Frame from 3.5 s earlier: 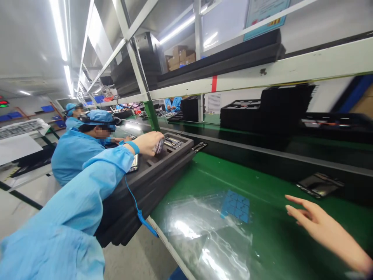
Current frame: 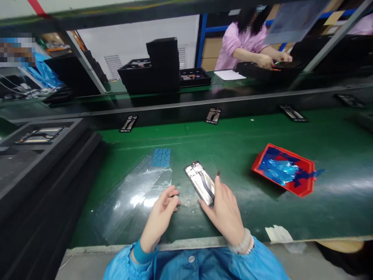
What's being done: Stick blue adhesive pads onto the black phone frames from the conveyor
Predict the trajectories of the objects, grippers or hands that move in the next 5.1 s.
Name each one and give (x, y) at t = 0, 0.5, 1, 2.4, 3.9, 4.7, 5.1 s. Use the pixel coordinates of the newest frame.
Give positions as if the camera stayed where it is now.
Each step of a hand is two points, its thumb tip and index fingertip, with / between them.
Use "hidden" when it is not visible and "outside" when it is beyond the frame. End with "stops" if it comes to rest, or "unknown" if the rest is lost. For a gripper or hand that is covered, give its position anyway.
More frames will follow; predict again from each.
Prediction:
black phone frame: (203, 185) (184, 220) (181, 222) (183, 228) (185, 223) stops
blue adhesive pad: (218, 174) (194, 200) (179, 199) (181, 202) (179, 204) (180, 200) (180, 199)
left hand: (178, 194)/(175, 186) (178, 196)/(178, 182) (175, 201)/(175, 186) (178, 206)/(178, 190) (179, 203)/(179, 195) (179, 204)/(177, 194) (177, 207)/(176, 194)
right hand: (202, 196)/(216, 174) (198, 203)/(197, 208) (185, 197)/(186, 205) (186, 197)/(190, 209) (186, 205)/(186, 210) (187, 202)/(188, 202) (184, 200)/(190, 188)

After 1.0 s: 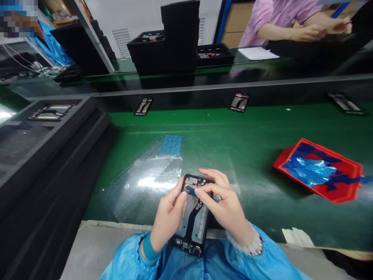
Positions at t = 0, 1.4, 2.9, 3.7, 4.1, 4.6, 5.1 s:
black phone frame: (194, 215) (196, 221) (198, 217) (201, 214) (199, 215) stops
left hand: (186, 191)/(185, 175) (189, 197)/(189, 180) (190, 193)/(190, 185) (190, 195)/(188, 184) (188, 197)/(187, 184) (189, 195)/(192, 180) (190, 195)/(196, 182)
right hand: (198, 188)/(198, 197) (199, 189)/(202, 201) (198, 197)/(197, 202) (200, 194)/(201, 194) (196, 192)/(203, 179) (201, 195)/(199, 186) (200, 197)/(199, 193)

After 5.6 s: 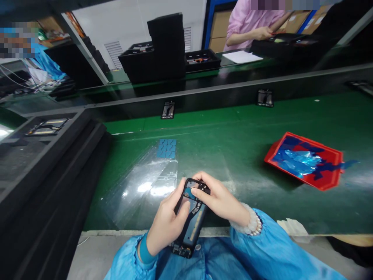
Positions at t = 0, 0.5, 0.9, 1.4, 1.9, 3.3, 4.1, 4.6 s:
right hand: (193, 188)/(192, 187) (192, 185)/(191, 180) (188, 191)/(186, 190) (191, 186)/(189, 188) (192, 194)/(185, 185) (191, 194)/(185, 188) (191, 196)/(186, 191) (195, 187)/(188, 182)

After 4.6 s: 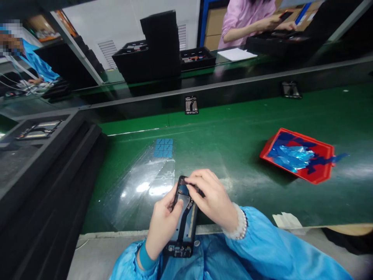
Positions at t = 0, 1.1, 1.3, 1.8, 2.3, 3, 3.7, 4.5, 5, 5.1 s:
black phone frame: (184, 217) (181, 210) (181, 207) (185, 211) (186, 210) (188, 214) (188, 225) (190, 95) (193, 99) (193, 99)
black phone frame: (191, 105) (191, 105) (191, 105) (191, 105) (191, 105) (191, 105) (191, 105) (191, 105) (205, 80) (198, 86)
left hand: (183, 197)/(181, 180) (175, 191)/(170, 175) (176, 191)/(171, 177) (182, 199)/(180, 183) (181, 196)/(177, 179) (185, 200)/(182, 182) (186, 197)/(185, 181) unknown

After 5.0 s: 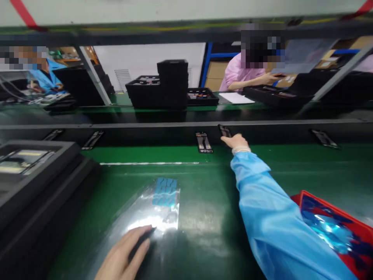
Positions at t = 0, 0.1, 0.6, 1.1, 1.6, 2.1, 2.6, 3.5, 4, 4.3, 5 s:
black phone frame: (226, 134) (222, 144) (221, 253) (218, 241) (218, 241) (218, 241) (227, 256) outside outside outside outside
blue adhesive pad: hidden hidden hidden (161, 206) (163, 210) (182, 244) (230, 218) (190, 249) (189, 251) (189, 252) (191, 256)
right hand: (222, 138)/(234, 137) (217, 149)/(233, 144) (223, 257)/(227, 225) (166, 206)/(164, 201) (168, 216)/(169, 220) (194, 255)/(186, 248) (214, 262)/(218, 230) (197, 249)/(194, 251) (195, 249)/(194, 255) (196, 249)/(194, 255) (197, 253)/(195, 258)

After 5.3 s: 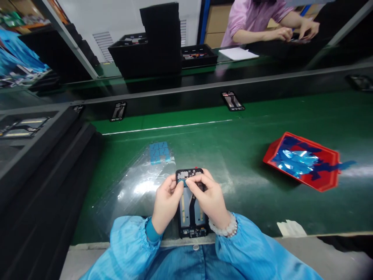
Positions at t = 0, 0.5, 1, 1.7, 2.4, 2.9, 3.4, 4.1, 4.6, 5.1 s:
black phone frame: (192, 203) (192, 204) (194, 202) (191, 206) (189, 206) (191, 204) (184, 197) (186, 200) (188, 201) (189, 195)
left hand: (185, 181)/(186, 175) (185, 182)/(184, 175) (184, 186)/(184, 175) (182, 188)/(181, 168) (186, 190)/(180, 167) (186, 189)/(181, 167) (179, 180)/(175, 167) (180, 181)/(179, 170) stops
right hand: (189, 180)/(187, 185) (189, 181)/(187, 186) (187, 182)/(195, 161) (187, 183)/(191, 175) (188, 185)/(185, 183) (187, 180)/(186, 182) unknown

